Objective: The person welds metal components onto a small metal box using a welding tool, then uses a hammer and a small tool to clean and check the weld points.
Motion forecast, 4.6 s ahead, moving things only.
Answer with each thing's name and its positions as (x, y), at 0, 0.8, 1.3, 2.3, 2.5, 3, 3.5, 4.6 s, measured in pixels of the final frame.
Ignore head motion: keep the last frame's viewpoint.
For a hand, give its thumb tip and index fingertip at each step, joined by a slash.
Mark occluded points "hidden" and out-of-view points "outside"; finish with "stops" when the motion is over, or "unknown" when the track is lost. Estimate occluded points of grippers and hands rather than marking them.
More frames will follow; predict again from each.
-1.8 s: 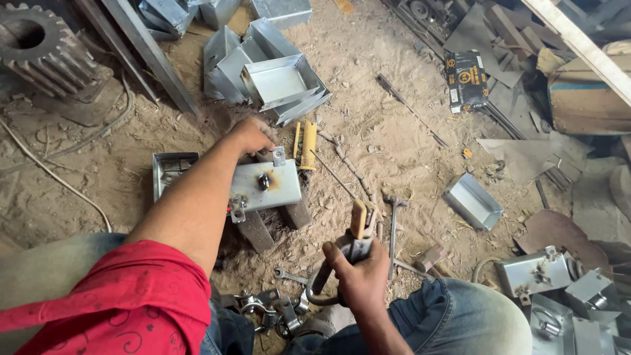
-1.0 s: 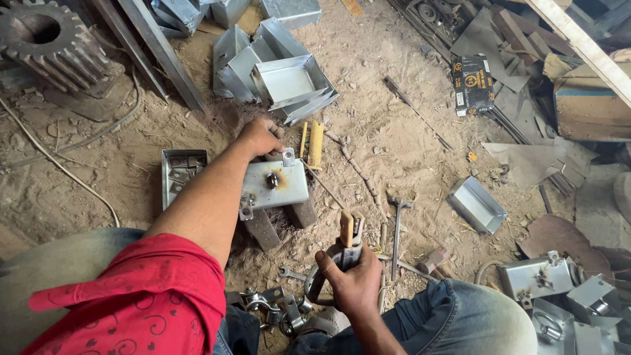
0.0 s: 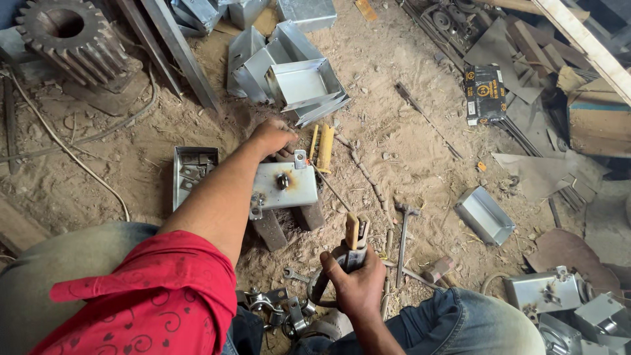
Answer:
left hand: (296, 137)/(293, 138) (294, 151)/(293, 141) (296, 141)/(294, 142) (295, 142)/(294, 143) (294, 137)/(294, 137) (296, 134)/(293, 138) (297, 138)/(294, 141) (293, 155)/(293, 145)

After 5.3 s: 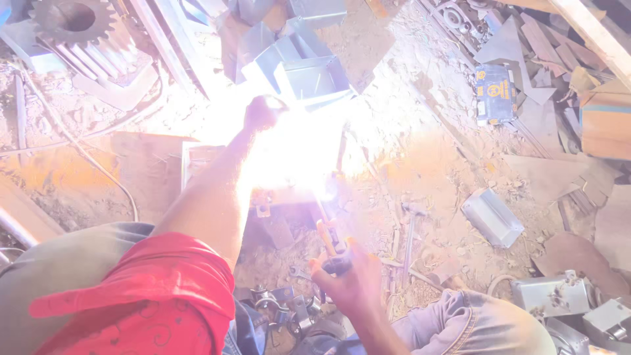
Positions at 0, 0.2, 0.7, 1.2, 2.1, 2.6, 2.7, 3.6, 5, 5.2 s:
welding electrode holder: (336, 257) (337, 260) (333, 257) (333, 256) (347, 254) (355, 255) (356, 255) (374, 194) (379, 241) (361, 231)
small hammer: (409, 239) (409, 239) (409, 239) (409, 239) (409, 239) (409, 239) (409, 239) (408, 238) (439, 145) (397, 162)
left hand: (289, 109)/(285, 107) (284, 107)/(282, 106) (286, 102)/(276, 98) (287, 102)/(284, 102) (285, 103)/(281, 106) (286, 104)/(284, 106) (286, 103)/(283, 105) (352, 217)/(342, 228) (387, 291)/(374, 291) (374, 283)/(367, 289)
right hand: (314, 265)/(333, 257) (317, 261)/(331, 259) (311, 264)/(326, 259) (313, 265)/(332, 258) (321, 259)/(335, 257) (326, 258)/(342, 255) (327, 256)/(345, 255) (423, 181)/(416, 188) (428, 169)/(417, 177) (401, 182)/(391, 191)

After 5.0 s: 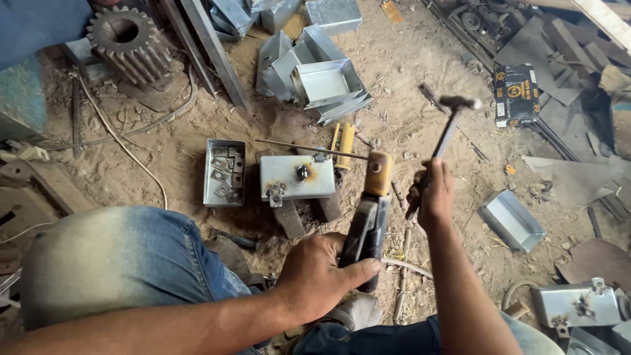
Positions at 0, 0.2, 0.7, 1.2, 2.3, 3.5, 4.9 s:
welding electrode holder: (370, 222) (352, 211) (357, 238) (372, 224) (373, 224) (376, 226) (377, 237)
small hammer: (445, 138) (403, 155) (348, 163) (337, 177) (340, 179) (354, 176) hidden
left hand: (373, 268)/(363, 270) (361, 260)/(356, 268) (358, 281)/(347, 282) (362, 269)/(353, 271) (362, 266)/(355, 263) (363, 265)/(357, 261) (339, 265)/(332, 248)
right hand: (433, 162)/(423, 170) (406, 175)/(397, 184) (358, 187)/(353, 194) (344, 196)/(349, 206) (348, 199)/(354, 211) (358, 199)/(359, 207) (351, 234)/(360, 240)

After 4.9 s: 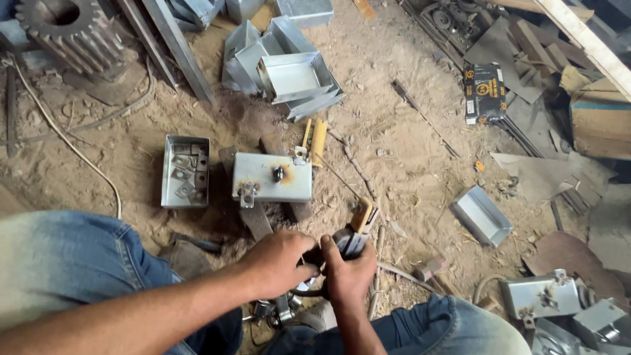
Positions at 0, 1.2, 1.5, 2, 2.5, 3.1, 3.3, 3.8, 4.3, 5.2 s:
left hand: (315, 270)/(307, 253) (310, 277)/(302, 268) (312, 272)/(309, 266) (312, 277)/(303, 269) (311, 276)/(304, 269) (311, 277)/(304, 266) (312, 276)/(303, 266) (315, 276)/(308, 262) (315, 276)/(308, 263) (314, 286)/(302, 271)
right hand: (326, 237)/(336, 242) (322, 241)/(333, 244) (323, 241)/(335, 244) (321, 242)/(333, 245) (321, 243)/(333, 245) (323, 245)/(336, 249) (322, 243)/(333, 247) (323, 241)/(335, 248) (323, 243)/(334, 247) (320, 253)/(332, 252)

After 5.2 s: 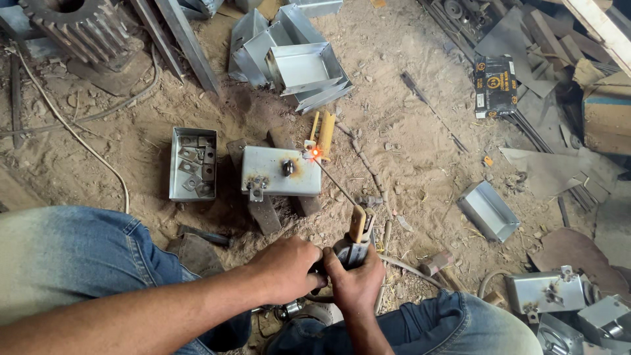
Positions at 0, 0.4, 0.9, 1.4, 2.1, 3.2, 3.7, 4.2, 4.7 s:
welding electrode holder: (355, 248) (355, 248) (354, 246) (359, 246) (356, 244) (340, 240) (340, 240) (342, 239) (374, 228)
left hand: (322, 285)/(310, 270) (328, 282)/(325, 271) (322, 281)/(323, 262) (318, 280)/(313, 264) (321, 280)/(312, 265) (315, 278)/(306, 269) (308, 278)/(297, 268) (306, 280)/(299, 265) (316, 279)/(306, 267)
right hand: (328, 252)/(340, 251) (329, 251)/(340, 253) (327, 248)/(339, 249) (331, 247)/(343, 249) (329, 246)/(342, 248) (316, 245)/(328, 242) (316, 248)/(335, 245) (317, 247)/(333, 243) (348, 225)/(364, 230)

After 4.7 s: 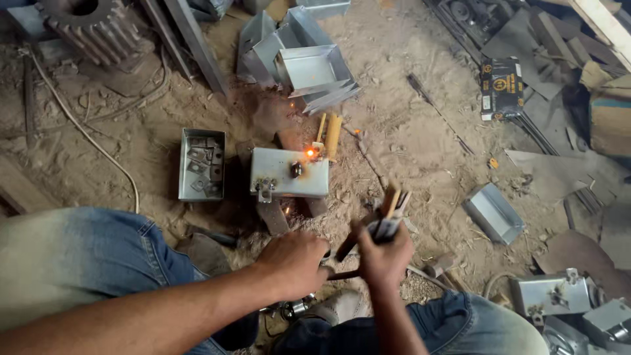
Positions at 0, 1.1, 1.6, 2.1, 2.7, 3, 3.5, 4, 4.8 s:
welding electrode holder: (385, 226) (405, 207) (408, 215) (415, 217) stops
metal box with welded fittings: (290, 173) (290, 173) (290, 173) (290, 173) (290, 173) (300, 170) (293, 171) (292, 171) (336, 161)
left hand: (324, 276)/(313, 264) (290, 299)/(292, 274) (302, 270)/(304, 251) (247, 98)/(244, 101) (261, 135)/(252, 136) (261, 137)/(255, 140) (261, 142)/(249, 137) (249, 139)/(249, 156) (315, 142)/(317, 131)
right hand: (356, 222)/(371, 227) (402, 217)/(414, 206) (413, 218)/(422, 212) (385, 207)/(391, 189) (322, 209)/(330, 195) (325, 211)/(332, 192) (326, 204)/(332, 182) (327, 206)/(334, 184) (411, 156)/(420, 139)

